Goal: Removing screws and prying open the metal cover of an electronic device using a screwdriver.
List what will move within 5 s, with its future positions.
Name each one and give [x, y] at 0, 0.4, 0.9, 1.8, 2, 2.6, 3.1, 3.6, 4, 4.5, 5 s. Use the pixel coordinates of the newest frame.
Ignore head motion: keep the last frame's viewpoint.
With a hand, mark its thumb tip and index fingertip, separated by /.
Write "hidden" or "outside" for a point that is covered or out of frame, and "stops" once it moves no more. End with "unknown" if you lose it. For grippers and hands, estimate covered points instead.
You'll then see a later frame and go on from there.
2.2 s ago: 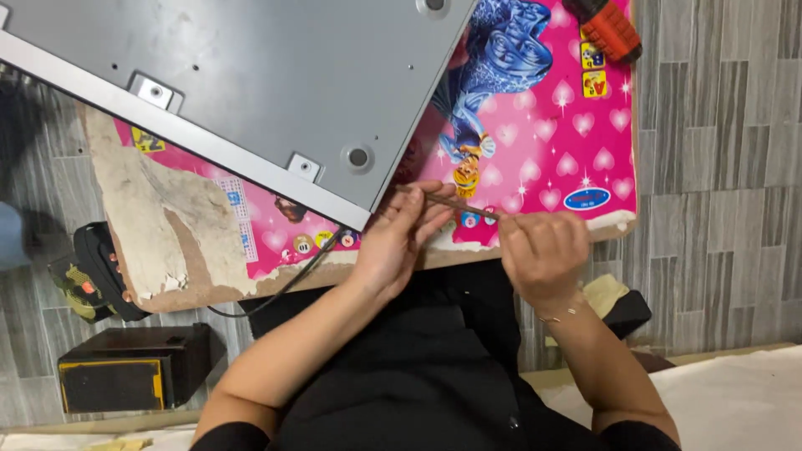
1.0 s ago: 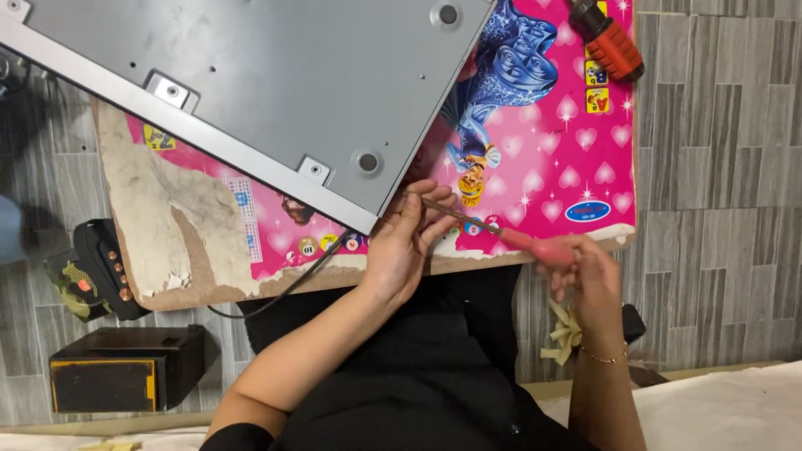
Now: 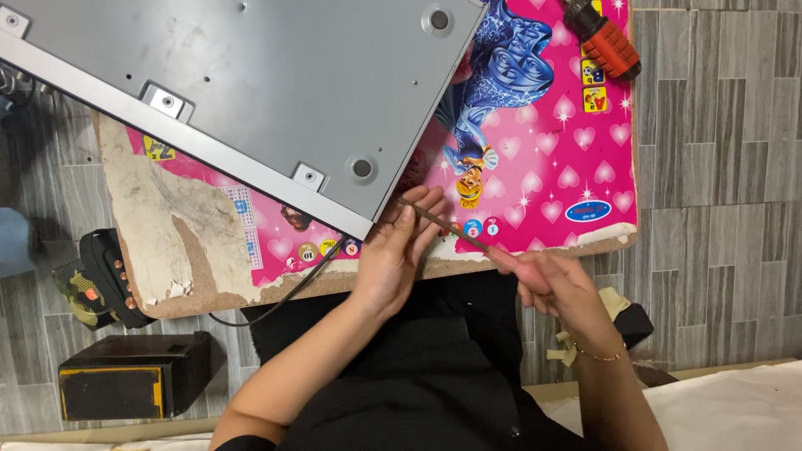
long screwdriver with pink handle: [482, 248] [482, 243] [463, 229] [471, 244] [471, 242] [467, 239] [469, 252] [465, 254] [477, 248] [476, 238] [470, 251]
left hand: [407, 208]/[425, 187] [76, 57]/[75, 59] unknown
right hand: [542, 250]/[510, 260] [526, 250]/[519, 271] [503, 246]/[506, 244] [505, 253]/[511, 245] [496, 261]/[490, 243] [498, 259]/[495, 259] [498, 270]/[516, 240] [495, 291]/[505, 272] [504, 280]/[527, 259] [511, 265]/[527, 245] [511, 268]/[492, 262]

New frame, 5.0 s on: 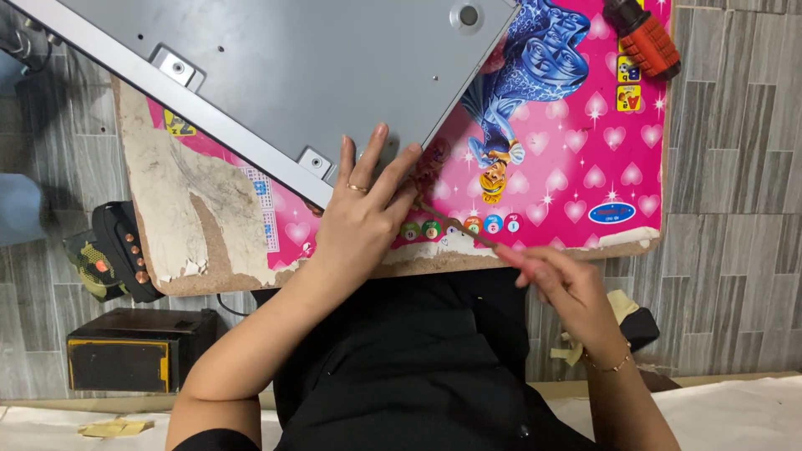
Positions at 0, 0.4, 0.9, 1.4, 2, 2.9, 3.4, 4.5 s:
long screwdriver with pink handle: [491, 244] [496, 241] [486, 233] [491, 239] [505, 238] [500, 221] outside [510, 122]
left hand: [414, 187]/[412, 189] [405, 209]/[400, 168] [410, 237]/[416, 212] [398, 195]/[411, 180] [411, 193]/[436, 182] [475, 246]/[478, 234] [447, 284]/[455, 274] [320, 198]/[303, 181]
right hand: [534, 265]/[512, 257] [531, 265]/[544, 253] [524, 259]/[533, 232] [517, 258]/[528, 246] [542, 251]/[546, 253] [497, 212]/[501, 209] outside [487, 169]/[487, 163]

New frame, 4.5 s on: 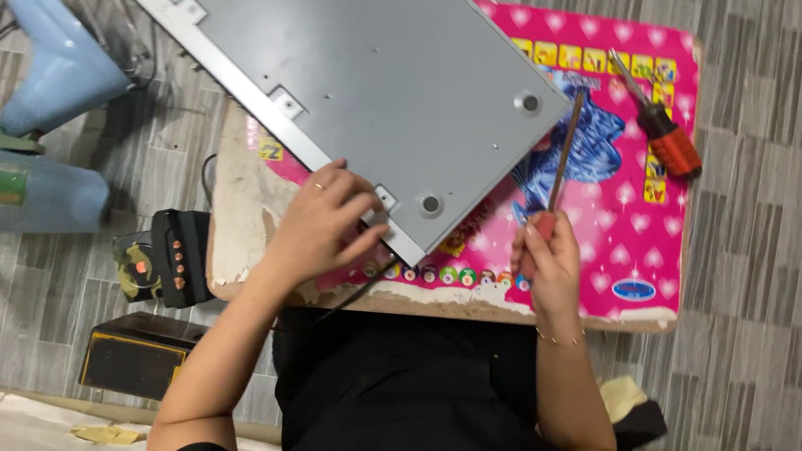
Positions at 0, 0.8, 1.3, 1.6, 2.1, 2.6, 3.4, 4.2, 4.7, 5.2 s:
silver metal electronic device: [357, 81] [368, 95] [373, 85] [383, 88] [382, 99] [331, 156] [307, 166] [296, 169] [348, 179] [421, 179]
long screwdriver with pink handle: [556, 190] [549, 152] [565, 164] [621, 160] [576, 116] [514, 220] [466, 264] [479, 257] [524, 256] [602, 213]
left hand: [388, 227]/[375, 210] [451, 257]/[455, 218] [442, 254]/[455, 222] [432, 251]/[452, 215] [411, 264]/[423, 234] [262, 210]/[241, 162] [211, 207]/[205, 181] [177, 206]/[179, 200] [247, 238]/[216, 200] [411, 239]/[388, 202]
right hand: [531, 227]/[530, 222] [481, 196]/[517, 176] [522, 208]/[541, 197] [593, 193]/[598, 171] [559, 145]/[558, 127] [507, 259]/[506, 251] [482, 310]/[478, 295] [480, 304]/[475, 284] [494, 298]/[495, 283] [560, 241]/[563, 233]

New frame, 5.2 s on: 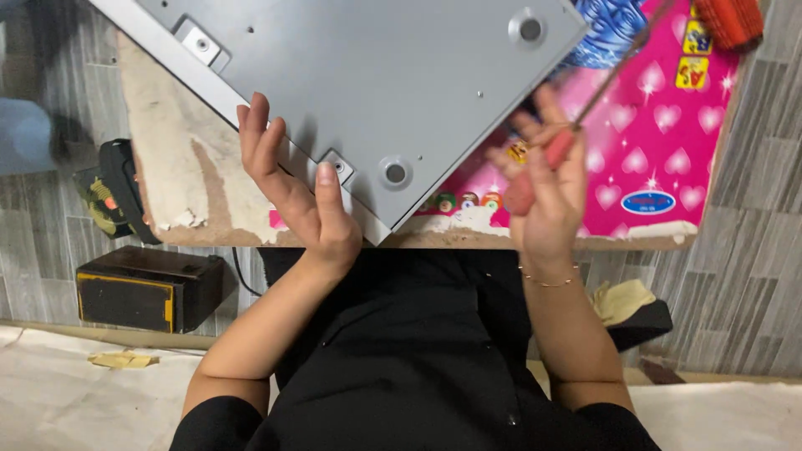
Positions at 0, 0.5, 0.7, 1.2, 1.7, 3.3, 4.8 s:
silver metal electronic device: [351, 81] [353, 59] [338, 56] [341, 63] [336, 65] [354, 53] [327, 82]
long screwdriver with pink handle: [586, 110] [472, 221] [422, 238] [412, 253] [411, 256] [449, 252] [657, 89]
left hand: [330, 167]/[283, 118] [379, 161]/[364, 121] [405, 208]/[409, 176] [419, 235]/[418, 206] [422, 231]/[418, 211] [22, 8]/outside [24, 77]/[80, 93]
right hand: [531, 152]/[534, 142] [455, 223]/[463, 210] [441, 223]/[433, 204] [449, 230]/[433, 211] [445, 234]/[434, 213] [452, 234]/[443, 218] [597, 141]/[605, 144]

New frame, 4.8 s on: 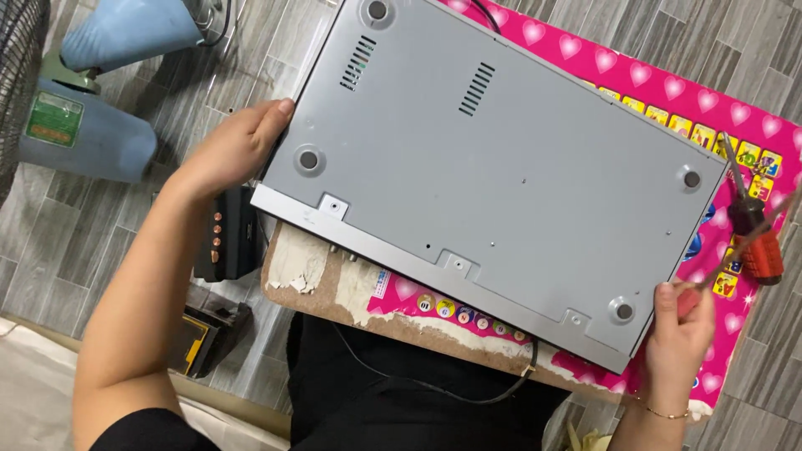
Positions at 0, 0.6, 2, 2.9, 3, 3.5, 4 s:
silver metal electronic device: [489, 182] [482, 199] [477, 204] [464, 203] [468, 219] [457, 210] [462, 206]
long screwdriver with pink handle: [719, 268] [532, 74] [432, 80] [391, 323] [353, 379] [242, 360] [237, 364]
left hand: [287, 105]/[292, 122] [297, 180]/[304, 190] [292, 221]/[298, 211] [284, 208]/[289, 216] [282, 204]/[287, 215] [274, 199]/[285, 207] [273, 198]/[285, 202]
right hand: [664, 289]/[668, 294] [533, 118]/[539, 92] [449, 96]/[482, 100] [415, 280]/[399, 252] [366, 327]/[350, 297] [304, 294]/[249, 294] [295, 296]/[247, 295]

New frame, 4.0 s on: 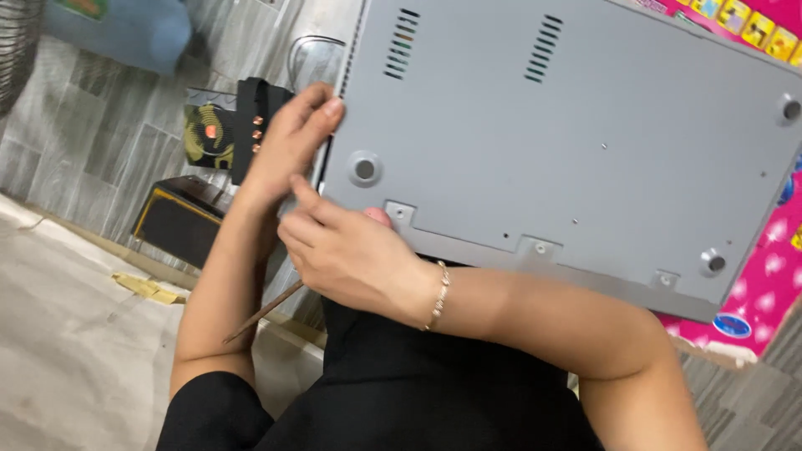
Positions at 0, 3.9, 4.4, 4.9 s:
silver metal electronic device: [564, 138] [625, 168] [617, 174] [628, 171]
long screwdriver with pink handle: [294, 288] hidden hidden [747, 303]
left hand: [334, 106]/[343, 114] [574, 280]/[568, 268] [548, 262]/[562, 231] [570, 267]/[553, 232]

